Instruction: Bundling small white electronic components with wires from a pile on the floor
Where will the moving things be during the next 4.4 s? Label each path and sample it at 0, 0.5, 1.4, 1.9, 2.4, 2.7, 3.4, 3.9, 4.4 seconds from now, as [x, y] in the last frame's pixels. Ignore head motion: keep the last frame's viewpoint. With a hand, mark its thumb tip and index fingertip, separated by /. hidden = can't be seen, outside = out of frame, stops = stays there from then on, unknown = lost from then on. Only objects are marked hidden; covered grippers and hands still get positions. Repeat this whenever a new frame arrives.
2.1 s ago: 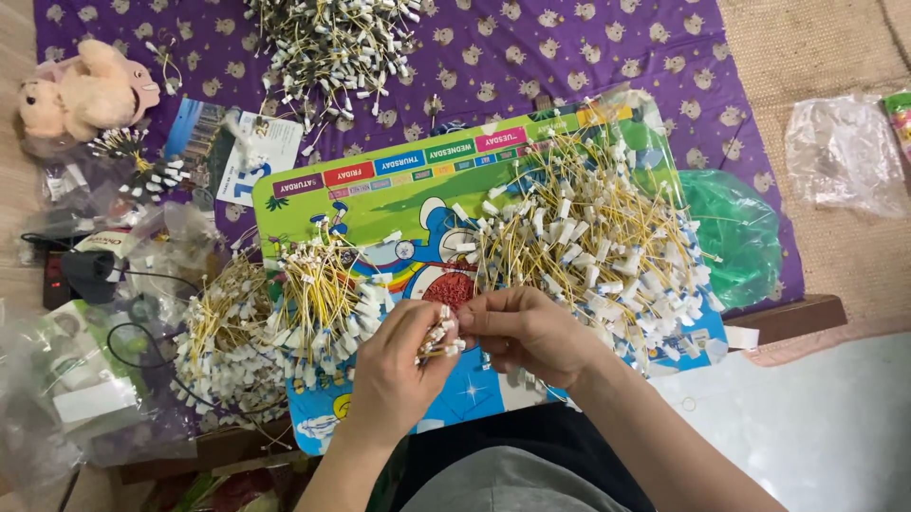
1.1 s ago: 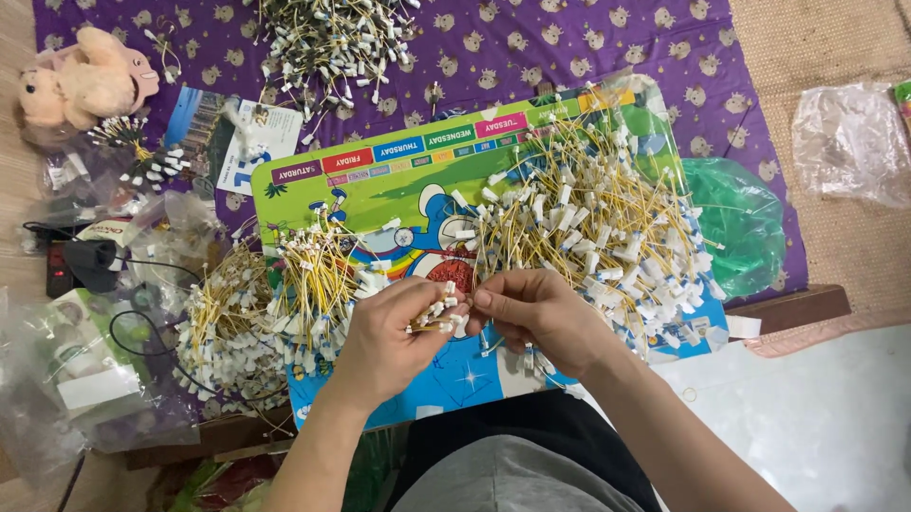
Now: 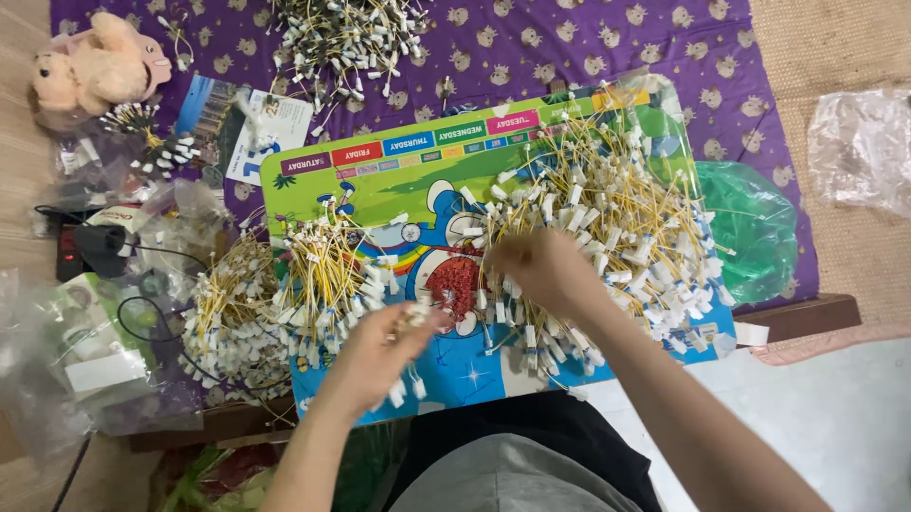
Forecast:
bundle of yellow wires with white connectors: [413, 319] [404, 288] [431, 276] [437, 313] [442, 337] [444, 351] [439, 355] [432, 315] [347, 336]
yellow wire with white connectors: hidden [496, 215] [502, 280] [476, 301] [480, 314] [476, 319] [475, 317] [469, 320] [378, 405]
left hand: [437, 327]/[441, 323] [415, 287]/[416, 290] [446, 282]/[445, 281] [464, 300]/[470, 299] [473, 325]/[477, 312] [437, 341]/[465, 314] [467, 337]/[471, 318] [462, 336]/[465, 323] [362, 319]/[386, 332]
right hand: [497, 260]/[491, 274] [499, 224]/[505, 220] [511, 277]/[502, 274] [476, 293]/[475, 302] [483, 316]/[479, 296] [480, 318]/[479, 335] [479, 318]/[481, 336] [465, 325]/[468, 337] [453, 219]/[466, 209]

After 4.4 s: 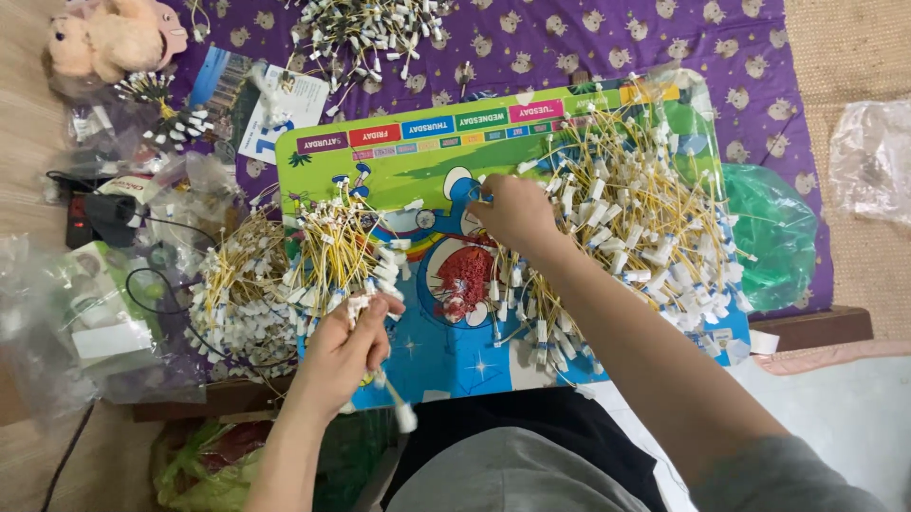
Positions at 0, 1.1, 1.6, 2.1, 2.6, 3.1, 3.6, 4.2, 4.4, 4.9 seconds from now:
bundle of yellow wires with white connectors: [362, 319] [409, 282] [465, 352] [460, 333] [475, 358] [463, 357] [451, 323] [444, 326] [383, 317] [427, 295]
yellow wire with white connectors: [473, 203] [595, 236] [496, 306] [520, 307] [516, 327] [517, 338] [512, 337] [451, 387] [409, 396] hidden
left hand: [378, 303]/[401, 317] [431, 291]/[428, 299] [491, 334]/[492, 326] [503, 334]/[505, 324] [471, 348]/[513, 328] [507, 354]/[513, 340] [501, 342]/[506, 341] [472, 338]/[486, 333] [401, 296]/[394, 365] [433, 304]/[426, 299]
right hand: [472, 207]/[485, 198] [606, 233]/[595, 221] [500, 323]/[495, 335] [520, 325]/[522, 290] [523, 329]/[515, 341] [524, 339]/[520, 350] [519, 338]/[516, 348] [612, 301]/[597, 288] [594, 346]/[608, 320] [601, 340]/[603, 335]

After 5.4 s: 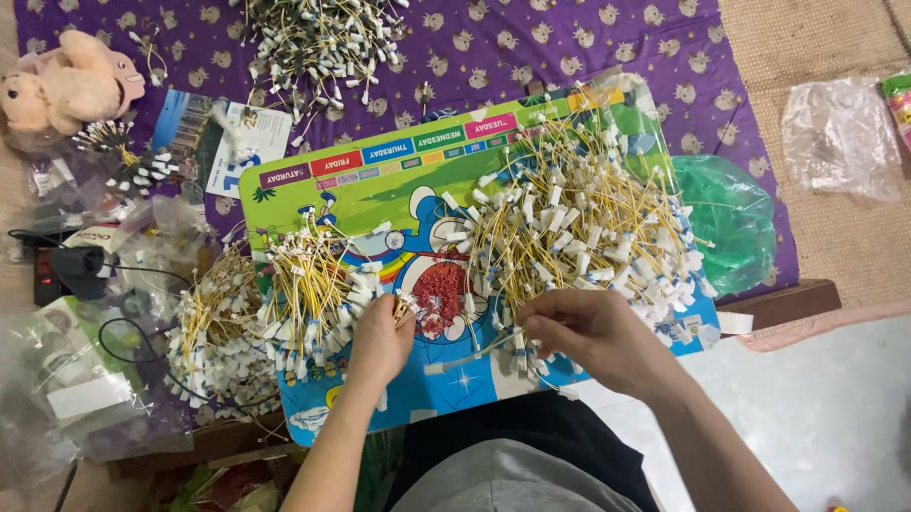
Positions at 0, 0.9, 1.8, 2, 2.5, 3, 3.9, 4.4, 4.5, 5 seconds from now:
bundle of yellow wires with white connectors: [403, 309] [387, 314] [411, 340] [414, 345] [420, 360] [420, 366] [338, 349] [403, 344] [408, 341] [416, 310]
yellow wire with white connectors: [480, 353] [450, 350] [452, 322] [457, 322] [457, 329] [457, 335] [384, 395] hidden hidden hidden
yellow wire with white connectors: hidden hidden hidden hidden hidden hidden [497, 198] [507, 216] [517, 224] [511, 320]
left hand: [413, 313]/[401, 311] [402, 320]/[395, 331] [439, 332]/[442, 331] [447, 339]/[450, 332] [445, 362]/[456, 336] [443, 358]/[455, 342] [369, 331]/[394, 362] [442, 329]/[445, 319] [442, 329]/[444, 314] [436, 316]/[426, 328]
right hand: [528, 326]/[519, 325] [477, 320]/[476, 332] [449, 328]/[452, 344] [459, 332]/[459, 347] [463, 340]/[458, 315] [459, 342]/[457, 363] [505, 203]/[496, 194] [516, 207]/[511, 205] [527, 216]/[528, 219] [518, 309]/[509, 306]

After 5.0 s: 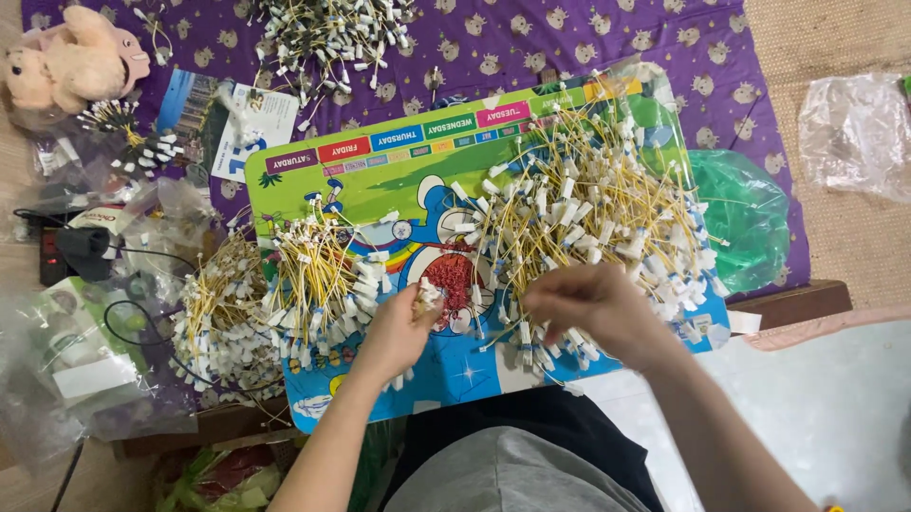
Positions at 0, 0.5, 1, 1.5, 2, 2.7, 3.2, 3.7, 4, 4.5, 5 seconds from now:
bundle of yellow wires with white connectors: [424, 302] [415, 319] [415, 330] [416, 341] [430, 370] [406, 341] [393, 344] [417, 328] [409, 341] [416, 313] [417, 328]
yellow wire with white connectors: [522, 316] [454, 312] [461, 311] [469, 314] [462, 339] [459, 349] hidden hidden hidden hidden hidden
yellow wire with white connectors: hidden hidden hidden hidden hidden hidden hidden [652, 214] [723, 209] [682, 211] [621, 261]
left hand: [444, 308]/[433, 319] [446, 333]/[446, 313] [452, 319]/[453, 312] [453, 338]/[454, 319] [420, 365]/[458, 333] [448, 357]/[456, 348] [428, 343]/[442, 343] [429, 340]/[427, 345] [446, 327]/[454, 314] [450, 325]/[449, 322] [469, 336]/[475, 329]
right hand: [531, 305]/[521, 302] [449, 321]/[454, 334] [462, 316]/[457, 322] [466, 323]/[460, 309] [466, 338]/[460, 352] [466, 350]/[467, 364] [607, 254]/[589, 244] [663, 206]/[664, 199] [733, 177]/[729, 169] [701, 217]/[703, 202] [636, 272]/[632, 255]

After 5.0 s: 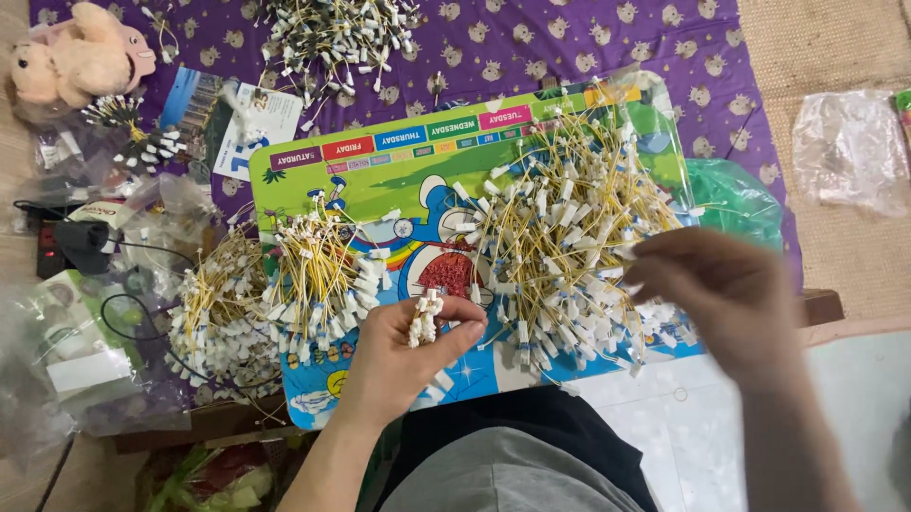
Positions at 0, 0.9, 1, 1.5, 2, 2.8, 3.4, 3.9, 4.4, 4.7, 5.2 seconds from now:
bundle of yellow wires with white connectors: [424, 320] [458, 353] [455, 356] [444, 321] [347, 338] [439, 325] [433, 345] [438, 356] [444, 373] [429, 336] [396, 329]
yellow wire with white connectors: [625, 259] [504, 329] [503, 328] [490, 344] [385, 383] hidden hidden hidden hidden hidden hidden
yellow wire with white connectors: hidden hidden hidden hidden [614, 202] [602, 255] [479, 322] [481, 325] [484, 336] [480, 342] [424, 372]
left hand: [476, 329]/[481, 322] [496, 345]/[504, 333] [495, 346]/[503, 327] [482, 350]/[484, 341] [375, 329]/[393, 337] [437, 337]/[432, 314] [475, 338]/[477, 322] [477, 351]/[478, 333] [475, 355]/[482, 335] [470, 348]/[475, 347] [430, 334]/[441, 323]
right hand: [640, 269]/[636, 253] [510, 338]/[502, 345] [507, 332]/[496, 345] [490, 346]/[488, 357] [611, 195]/[626, 186] [610, 251]/[601, 242] [481, 326]/[484, 346] [491, 334]/[485, 319] [486, 337]/[474, 358] [483, 343]/[478, 364] [554, 252]/[541, 241]

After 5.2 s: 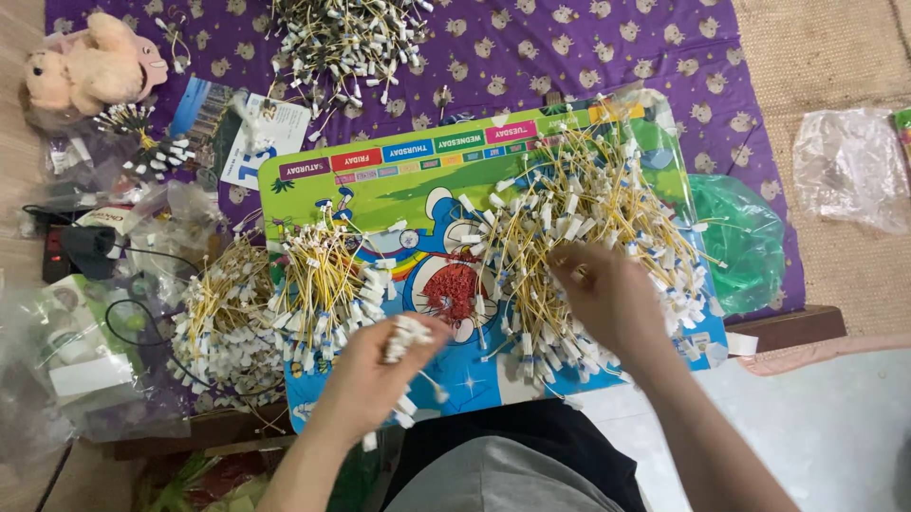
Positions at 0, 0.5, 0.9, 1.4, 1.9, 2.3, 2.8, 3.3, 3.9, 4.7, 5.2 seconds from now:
bundle of yellow wires with white connectors: [403, 340] [413, 340] [437, 333] [415, 330] [419, 343] [415, 359] [416, 376] [413, 354] [334, 333] [456, 326] [435, 319]
yellow wire with white connectors: hidden [639, 219] [719, 238] [492, 335] [471, 339] [460, 328] [459, 351] [461, 365] [400, 371] hidden hidden
yellow wire with white connectors: hidden hidden hidden hidden hidden hidden hidden hidden [555, 248] [630, 277] [502, 329]
left hand: [437, 345]/[447, 335] [423, 348]/[417, 354] [433, 343]/[433, 326] [445, 332]/[447, 328] [465, 342]/[465, 348] [455, 353]/[459, 348] [450, 375]/[457, 351] [455, 364]/[456, 365] [368, 317]/[396, 334] [464, 343]/[454, 325] [458, 321]/[462, 320]
right hand: [559, 265]/[546, 254] [645, 204]/[639, 198] [746, 215]/[741, 210] [502, 331]/[496, 317] [474, 341]/[476, 359] [470, 339]/[473, 317] [463, 347]/[453, 365] [466, 363]/[465, 380] [548, 270]/[548, 267] [647, 274]/[640, 273] [510, 317]/[503, 312]

